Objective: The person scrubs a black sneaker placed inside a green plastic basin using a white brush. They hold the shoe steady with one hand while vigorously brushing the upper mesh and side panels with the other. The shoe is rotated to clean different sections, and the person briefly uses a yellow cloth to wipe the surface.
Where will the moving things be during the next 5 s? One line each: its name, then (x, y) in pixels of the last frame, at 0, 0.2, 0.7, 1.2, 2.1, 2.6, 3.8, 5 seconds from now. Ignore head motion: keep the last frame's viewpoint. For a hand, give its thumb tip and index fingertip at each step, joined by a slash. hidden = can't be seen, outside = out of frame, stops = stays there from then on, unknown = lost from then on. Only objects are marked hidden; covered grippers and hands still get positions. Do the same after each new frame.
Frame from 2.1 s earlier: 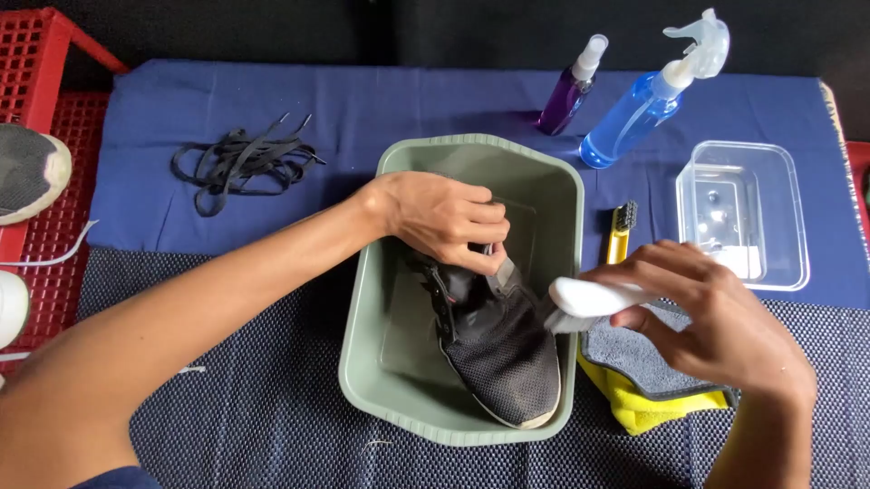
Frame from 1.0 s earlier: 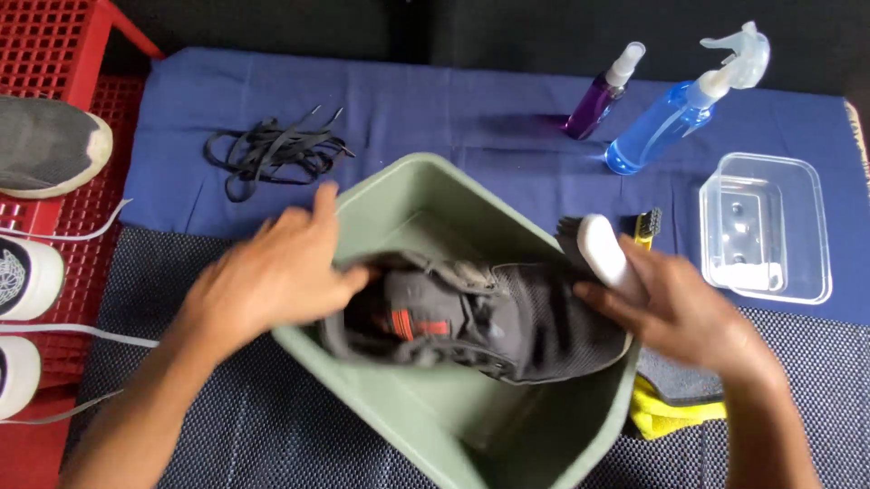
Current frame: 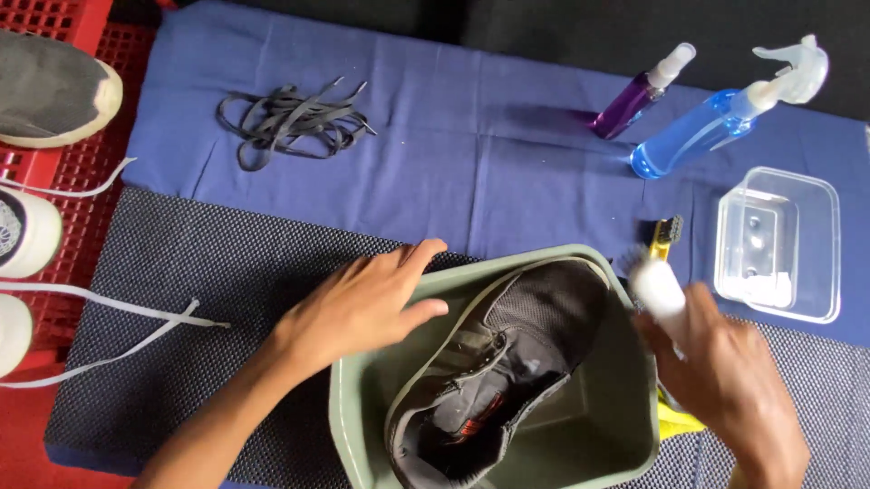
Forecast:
black mesh sneaker: (499, 369) (502, 366) (491, 347) (491, 336) (475, 316) (479, 323) (474, 333) (472, 333)
green plastic basin: (495, 376) (500, 374) (492, 361) stops
white long-handled brush: (687, 330) (670, 350) (632, 273) (688, 283) (605, 210) (600, 216) (525, 219) (542, 233)
left hand: (441, 307)/(436, 255) (436, 291)/(426, 278) (456, 420)/(454, 335) (494, 378)/(504, 338) (491, 349)/(499, 302) (511, 376)/(499, 365) (497, 372)/(498, 377) (494, 370)/(497, 391)
right hand: (645, 327)/(687, 324) (627, 347)/(661, 345) (586, 266)/(618, 260) (635, 282)/(679, 270) (547, 238)/(530, 213) (558, 270)/(508, 247) (535, 302)/(490, 295) (511, 293)/(454, 291)

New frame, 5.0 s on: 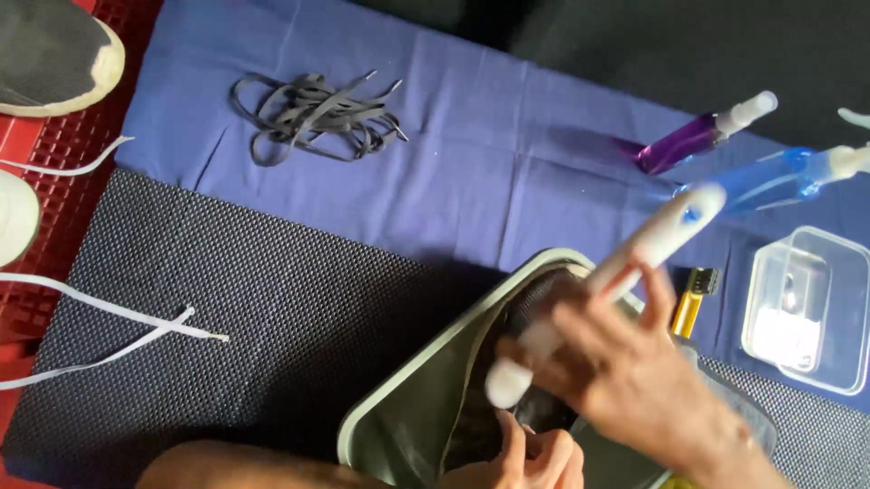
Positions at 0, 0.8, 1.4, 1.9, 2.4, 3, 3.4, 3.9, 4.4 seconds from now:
black mesh sneaker: (517, 397) (537, 387) (538, 390) (548, 390) (549, 385) (541, 384) (551, 381) (547, 384) (543, 380)
white long-handled brush: (606, 292) (716, 273) (665, 333) (686, 308) (726, 271) (700, 284) (724, 263) (715, 286) (726, 271)
left hand: (539, 442)/(535, 460) (543, 451)/(540, 455) (562, 452)/(548, 459) (580, 464)/(557, 478) (535, 438)/(547, 469) (530, 434)/(534, 464) (532, 438)/(542, 465) (553, 448)/(548, 469) (528, 435)/(537, 461)
right hand: (559, 351)/(500, 345) (671, 317)/(605, 292) (592, 357)/(555, 359) (648, 353)/(582, 320) (641, 306)/(606, 280) (637, 333)/(579, 295) (673, 313)/(615, 275) (670, 346)/(609, 299) (658, 317)/(611, 278)

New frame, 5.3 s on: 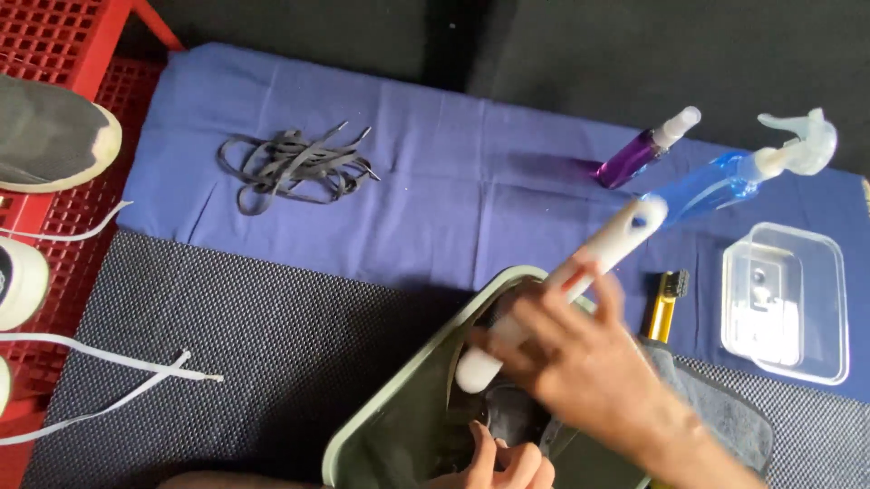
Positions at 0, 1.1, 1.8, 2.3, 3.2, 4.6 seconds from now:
black mesh sneaker: (510, 401) (514, 384) (533, 393) (511, 390) (507, 391) (503, 390)
white long-handled brush: (561, 292) (608, 358) (624, 419) (663, 418) (647, 412) (623, 322)
left hand: (499, 448)/(505, 472) (526, 447)/(520, 462) (534, 460)/(530, 467) (519, 455)/(514, 477) (507, 445)/(508, 473) (514, 455)/(511, 486)
right hand: (510, 349)/(488, 340) (526, 406)/(505, 359) (548, 441)/(540, 371) (570, 419)/(553, 357) (552, 430)/(544, 348) (572, 361)/(518, 342)

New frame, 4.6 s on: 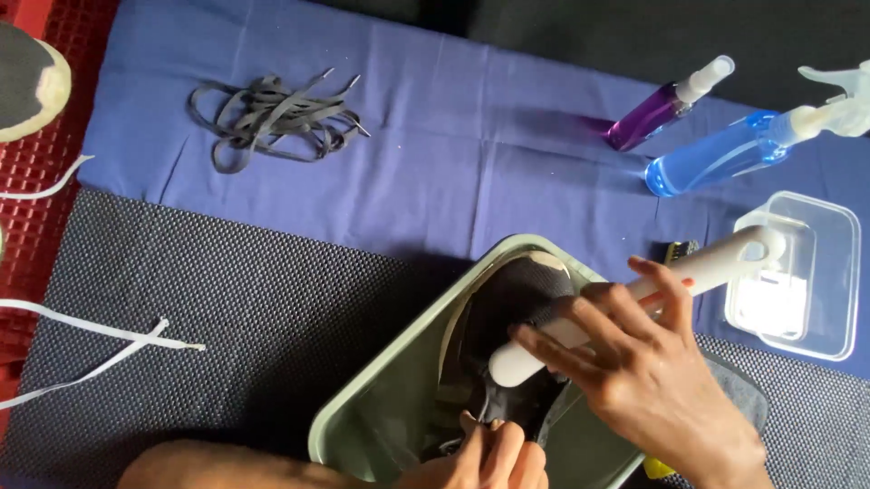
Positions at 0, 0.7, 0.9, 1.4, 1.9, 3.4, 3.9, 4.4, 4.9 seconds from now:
black mesh sneaker: (500, 369) (522, 368) (537, 368) (533, 363) (511, 369) (520, 368) (520, 367) (522, 370) (547, 371)
white long-handled brush: (636, 303) (688, 268) (758, 284) (743, 305) (669, 269) (687, 235) (661, 230) (816, 277) outside
left hand: (509, 439)/(504, 468) (541, 450)/(526, 475) (566, 419)/(576, 415) (555, 419)/(535, 466) (548, 435)/(529, 455) (545, 433)/(522, 468) (550, 439)/(526, 461) (546, 439)/(528, 473) (569, 433)/(543, 473)
right hand: (576, 341)/(519, 320) (600, 303)/(572, 268) (667, 324)/(655, 282) (650, 364)/(621, 339) (591, 328)/(541, 286) (639, 279)/(572, 249) (599, 271)/(552, 240) (786, 276)/(775, 230) (835, 271)/(836, 273)

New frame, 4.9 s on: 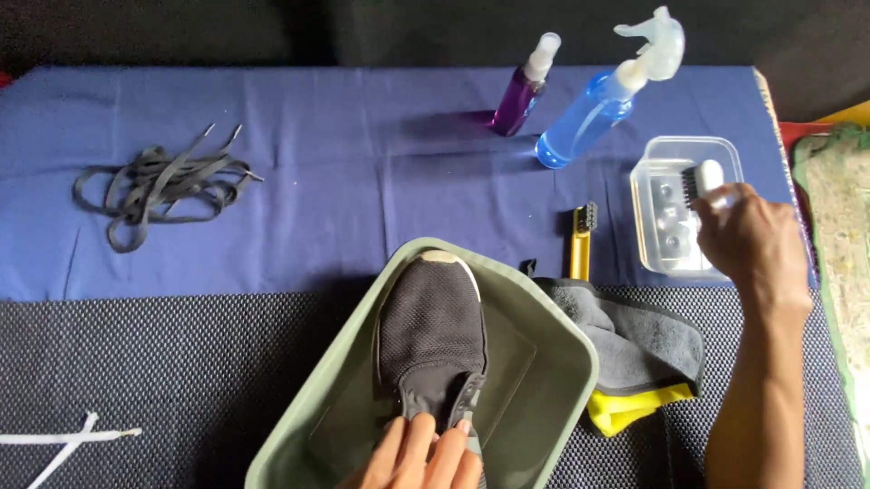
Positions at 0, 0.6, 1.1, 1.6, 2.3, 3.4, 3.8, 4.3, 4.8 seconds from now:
white long-handled brush: (748, 234) (775, 241) (626, 229) (507, 210) (512, 261) (498, 216) (454, 243) (433, 224) (442, 215)
left hand: (454, 424)/(446, 469) (455, 425)/(442, 470) (440, 444)/(441, 453) (438, 440)/(436, 462) (451, 437)/(435, 466) (453, 445)/(440, 478) (453, 439)/(440, 471) (456, 438)/(439, 466) (449, 436)/(443, 467)
right hand: (704, 199)/(710, 200) (724, 201)/(726, 193) (615, 250)/(558, 242) (477, 248)/(422, 257) (488, 322)/(431, 313) (460, 301)/(420, 283) (437, 295)/(384, 301) (421, 285)/(363, 287) (443, 284)/(371, 291)

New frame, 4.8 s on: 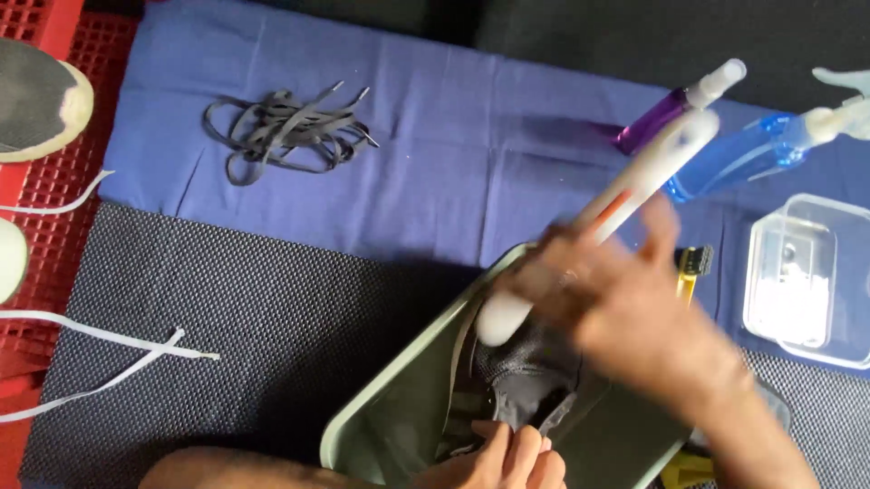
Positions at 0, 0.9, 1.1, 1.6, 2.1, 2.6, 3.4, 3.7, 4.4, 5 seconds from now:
white long-handled brush: (598, 224) (654, 297) (634, 320) (651, 295) (638, 299) (681, 288) (690, 213) (648, 239) (654, 241) (709, 263)
left hand: (548, 449)/(530, 477) (557, 452)/(528, 478) (565, 468)/(527, 476) (558, 451)/(528, 467) (559, 452)/(526, 468) (555, 448)/(526, 469) (546, 449)/(526, 486) stops
right hand: (573, 294)/(503, 283) (596, 352)/(547, 346) (558, 376)/(531, 358) (585, 360)/(548, 340) (591, 361)/(548, 338) (609, 338)/(570, 320) (592, 244)/(565, 247) (562, 293)/(518, 280) (577, 296)/(533, 279) (633, 307)/(600, 291)

